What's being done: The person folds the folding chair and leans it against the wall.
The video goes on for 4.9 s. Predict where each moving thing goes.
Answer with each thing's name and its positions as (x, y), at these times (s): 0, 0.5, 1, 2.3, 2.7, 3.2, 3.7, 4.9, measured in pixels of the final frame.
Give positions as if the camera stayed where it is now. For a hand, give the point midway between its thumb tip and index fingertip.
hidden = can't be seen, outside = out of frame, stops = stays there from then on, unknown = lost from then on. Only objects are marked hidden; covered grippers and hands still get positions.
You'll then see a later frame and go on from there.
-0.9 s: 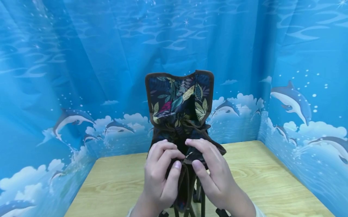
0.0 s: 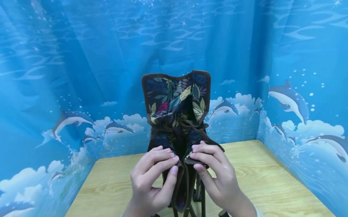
left hand: (176, 163) (177, 165) (178, 162) (176, 162) (172, 167) (166, 170) (162, 175) (172, 184)
right hand: (193, 161) (193, 163) (190, 161) (192, 163) (201, 162) (208, 166) (209, 171) (202, 183)

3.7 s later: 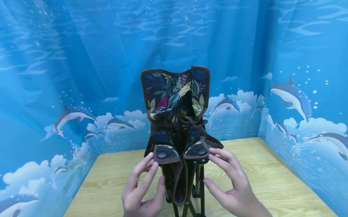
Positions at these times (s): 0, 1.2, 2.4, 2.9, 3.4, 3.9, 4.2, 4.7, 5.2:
left hand: (160, 170) (171, 180) (174, 190) (174, 194) (178, 200) (180, 203) (180, 203) (181, 208) (182, 213)
right hand: (207, 168) (200, 179) (199, 187) (199, 190) (198, 195) (198, 200) (197, 202) (197, 206) (197, 211)

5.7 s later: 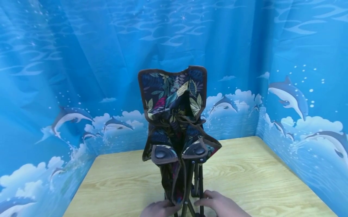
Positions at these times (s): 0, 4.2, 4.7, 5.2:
right hand: (196, 215) outside outside outside

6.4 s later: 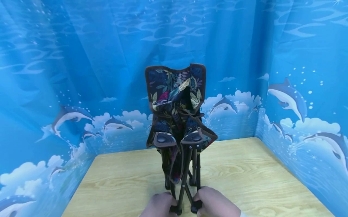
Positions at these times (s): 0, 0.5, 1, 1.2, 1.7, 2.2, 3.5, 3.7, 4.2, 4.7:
dark leaf-print folding chair: (178, 131) (178, 130) (177, 128) (178, 128) (178, 127) (178, 126) (178, 124) stops
left hand: (176, 215) (176, 214) (175, 211) (176, 211) (176, 207) (177, 205) (176, 200) (177, 199) (176, 197) (176, 196)
right hand: (197, 213) (195, 212) (196, 209) (195, 208) (194, 205) (193, 203) (193, 198) (192, 197) stops

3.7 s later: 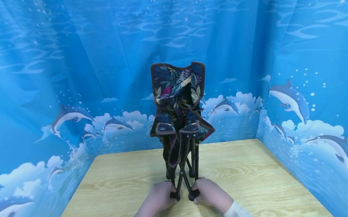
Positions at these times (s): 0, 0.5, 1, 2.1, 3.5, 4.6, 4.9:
dark leaf-print folding chair: (179, 125) (178, 124) (178, 123) (179, 122) (178, 120) (177, 118) (177, 117)
left hand: (177, 201) (176, 199) (177, 198) (176, 194) (176, 190) (176, 187) (176, 186)
right hand: (193, 199) (192, 198) (192, 197) (192, 195) (191, 190) (190, 186) (190, 185)

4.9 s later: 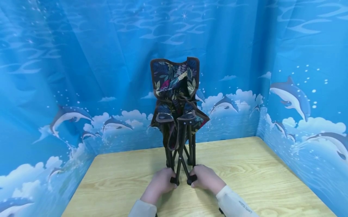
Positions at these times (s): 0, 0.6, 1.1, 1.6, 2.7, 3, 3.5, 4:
left hand: (176, 185) (176, 182) (176, 179) (176, 178) (175, 174) stops
right hand: (190, 184) (190, 181) (189, 178) (188, 176) (187, 171) stops

